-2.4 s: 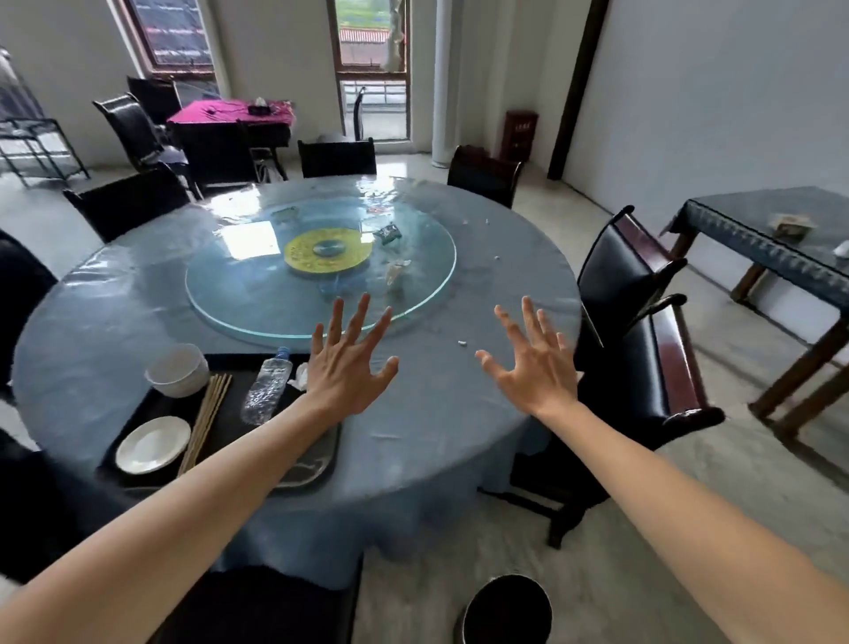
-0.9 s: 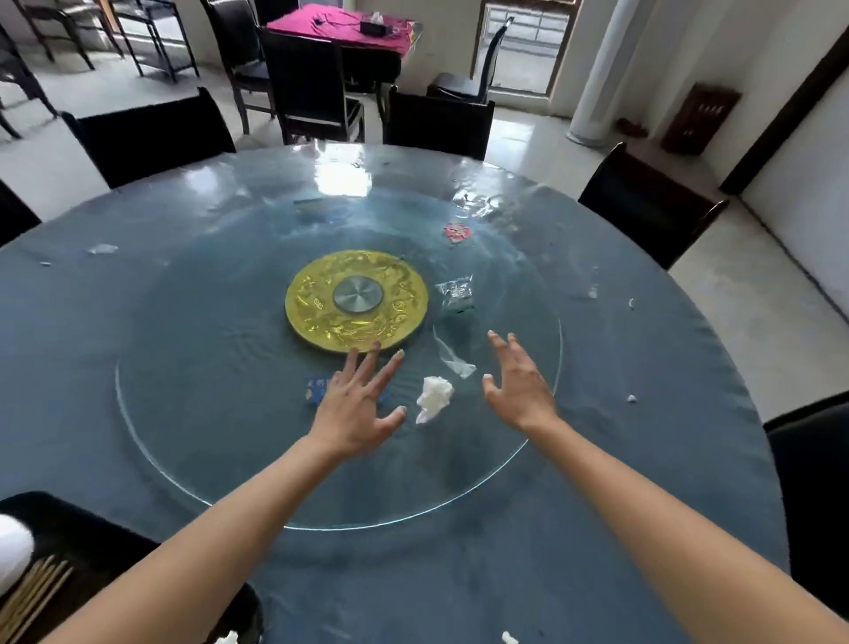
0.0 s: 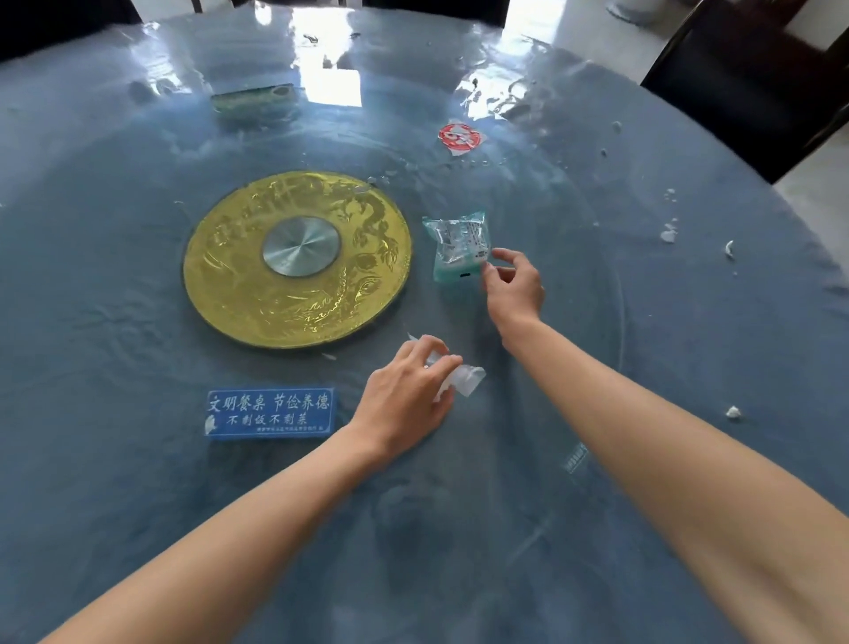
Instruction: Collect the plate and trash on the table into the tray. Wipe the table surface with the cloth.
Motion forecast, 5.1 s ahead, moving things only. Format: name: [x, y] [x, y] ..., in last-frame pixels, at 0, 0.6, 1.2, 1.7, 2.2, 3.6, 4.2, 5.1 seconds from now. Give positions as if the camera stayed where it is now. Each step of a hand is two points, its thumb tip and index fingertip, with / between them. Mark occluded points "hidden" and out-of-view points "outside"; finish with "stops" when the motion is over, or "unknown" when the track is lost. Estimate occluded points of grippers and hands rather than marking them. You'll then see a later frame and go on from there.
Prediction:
crumpled white tissue with clear wrapper: [451, 376] [354, 475] outside outside outside hidden outside outside
teal plastic packet: [459, 244] [419, 341] outside outside outside outside stops
left hand: [450, 388]/[458, 361] [354, 499]/[361, 474] outside outside outside unknown
right hand: [484, 261]/[493, 252] [467, 363]/[465, 351] outside outside outside unknown

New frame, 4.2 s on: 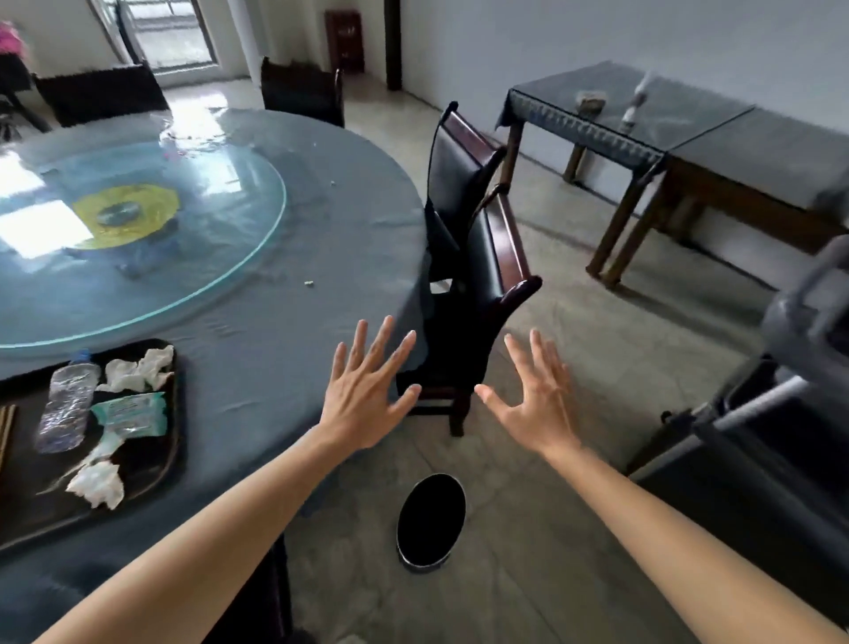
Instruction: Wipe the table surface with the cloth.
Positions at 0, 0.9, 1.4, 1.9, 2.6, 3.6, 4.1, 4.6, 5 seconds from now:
white cloth: hidden outside outside outside outside [700, 467] [288, 551] outside outside
left hand: [416, 385]/[409, 331] [806, 491]/[829, 439] outside outside outside [644, 445]/[644, 431] [165, 621]/[168, 600] outside outside
right hand: [481, 386]/[509, 334] outside outside outside outside [765, 429]/[796, 374] [309, 476]/[312, 459] outside outside

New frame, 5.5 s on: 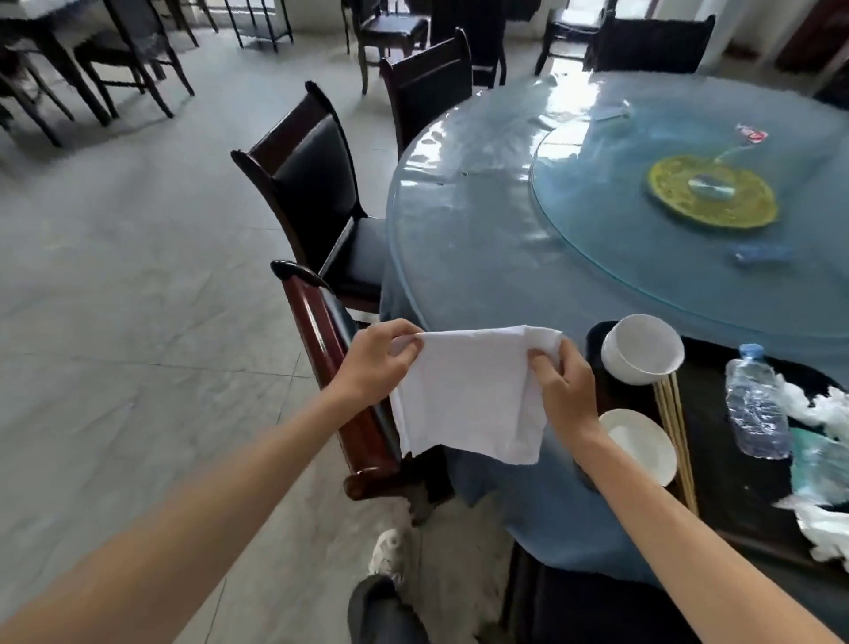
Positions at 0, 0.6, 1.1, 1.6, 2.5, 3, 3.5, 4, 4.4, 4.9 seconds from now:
white cloth: [471, 392] [428, 239] [379, 192] [422, 195] [454, 237] [456, 244] stops
left hand: [420, 341]/[425, 340] [449, 230]/[454, 218] [386, 185]/[415, 179] [422, 182]/[450, 176] [429, 252]/[439, 245] [444, 236]/[445, 214] [451, 226]/[456, 217] [439, 221]/[439, 223] [436, 232]/[447, 215] [432, 230]/[452, 224]
right hand: [537, 357]/[532, 359] [462, 178]/[451, 206] [406, 191]/[416, 173] [433, 213]/[461, 185] [467, 272]/[486, 271] [450, 237]/[479, 227] [490, 249]/[513, 242] [503, 261]/[504, 256] [495, 258]/[511, 250] [494, 261]/[495, 246]

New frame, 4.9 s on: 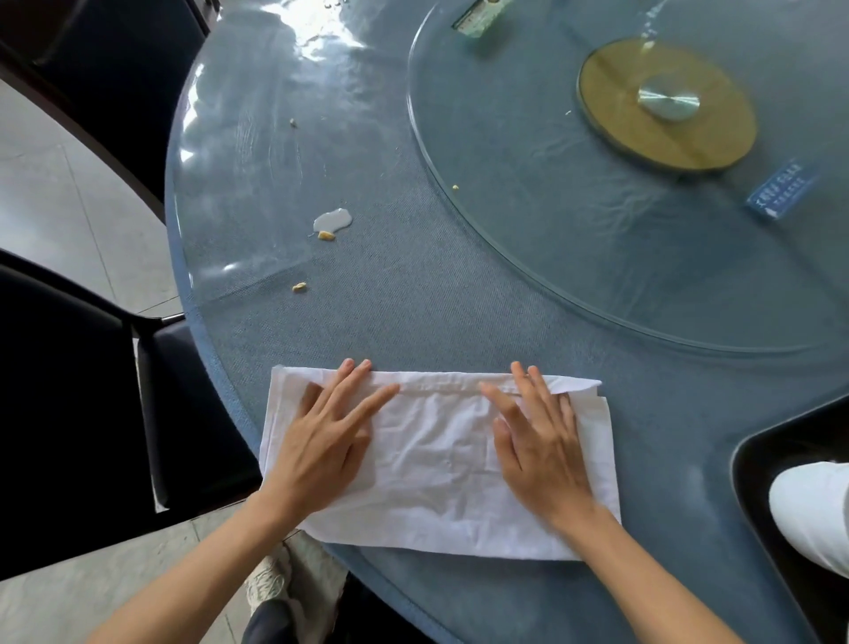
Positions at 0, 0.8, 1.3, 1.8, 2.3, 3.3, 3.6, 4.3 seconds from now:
white cloth: [440, 461] [412, 420] [343, 324] [301, 250] [305, 243] [270, 153] [270, 129] [272, 59]
left hand: [360, 425]/[387, 386] [334, 385]/[340, 338] [284, 307]/[269, 252] [253, 229]/[248, 174] [309, 226]/[250, 177] [265, 138]/[231, 80] [265, 111]/[244, 56] [263, 36]/outside
right hand: [505, 421]/[487, 386] [458, 378]/[453, 330] [364, 301]/[374, 245] [321, 234]/[344, 182] [313, 234]/[347, 174] [279, 149]/[317, 100] [280, 127]/[322, 84] [274, 49]/[326, 25]

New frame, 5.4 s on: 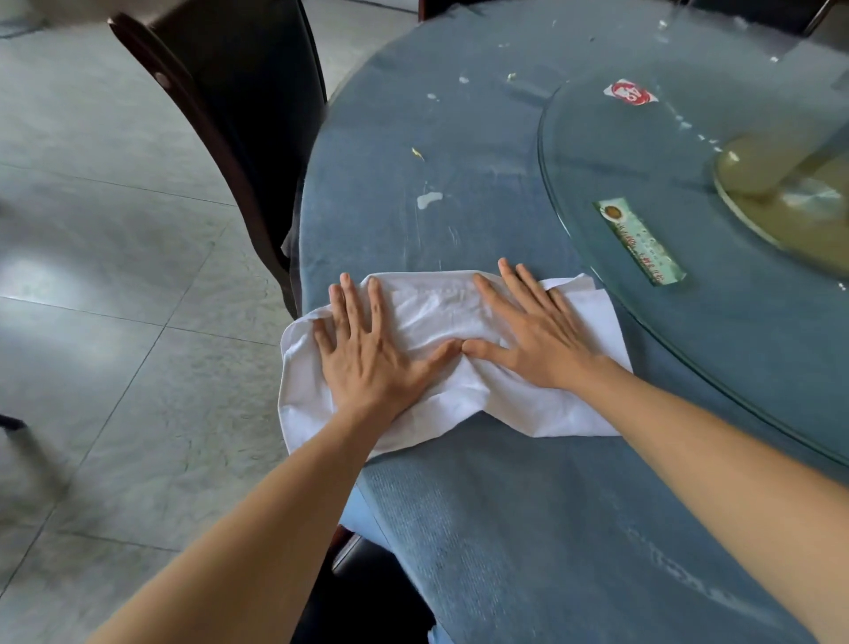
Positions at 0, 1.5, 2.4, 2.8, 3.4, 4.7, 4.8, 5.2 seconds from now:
white cloth: [451, 356] [448, 310] [846, 486] outside [745, 599] [410, 216] [410, 199] [418, 134]
left hand: [459, 338]/[366, 273] [420, 346]/[399, 275] [807, 400]/[792, 369] outside outside/[748, 554] [400, 210]/[397, 178] [400, 191]/[399, 162] [404, 116]/[407, 98]
right hand: [466, 343]/[481, 270] [472, 355]/[453, 302] outside outside outside/[750, 563] [402, 214]/[447, 206] [399, 188]/[447, 189] [402, 130]/[448, 123]

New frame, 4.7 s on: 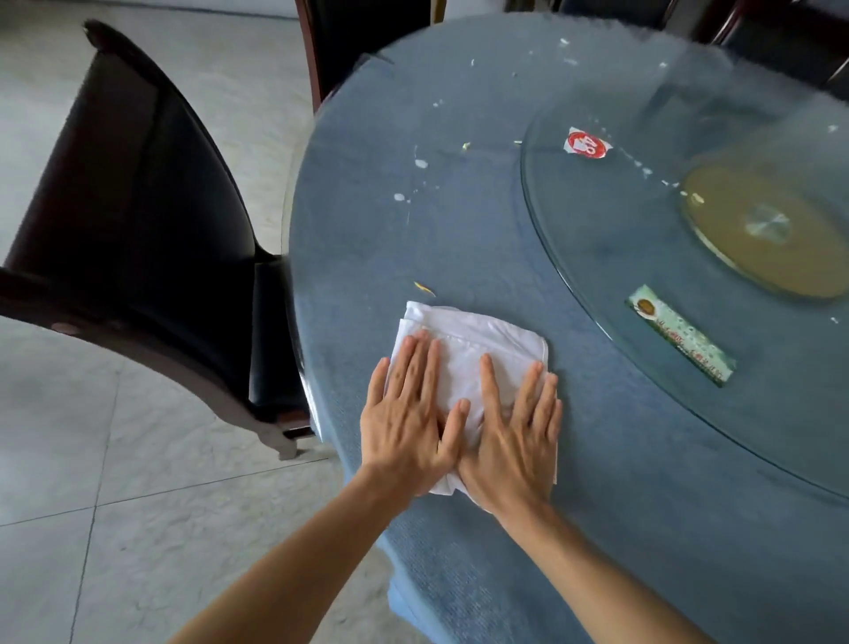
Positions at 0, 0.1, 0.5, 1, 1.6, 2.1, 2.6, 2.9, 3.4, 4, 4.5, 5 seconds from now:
white cloth: [467, 396] [459, 374] [417, 266] [414, 191] [446, 148] [465, 115] [461, 99] [464, 82] [488, 75] [521, 62] [550, 58] [571, 57]
left hand: [459, 398]/[427, 344] [449, 373]/[420, 320] [400, 256]/[384, 220] [396, 169]/[402, 148] [432, 121]/[445, 110] [456, 97]/[459, 89] [456, 77]/[454, 76] [459, 63]/[464, 58] [486, 64]/[497, 60] [519, 41]/[528, 51] [550, 42]/[560, 45] [570, 40]/[575, 42]
right hand: [466, 405]/[494, 361] [454, 377]/[485, 339] [400, 269]/[442, 240] [395, 189]/[444, 187] [434, 138]/[485, 146] [461, 112]/[507, 110] [451, 106]/[491, 94] [457, 85]/[495, 77] [484, 66]/[525, 79] [517, 59]/[559, 69] [551, 51]/[588, 64] [569, 58]/[604, 60]

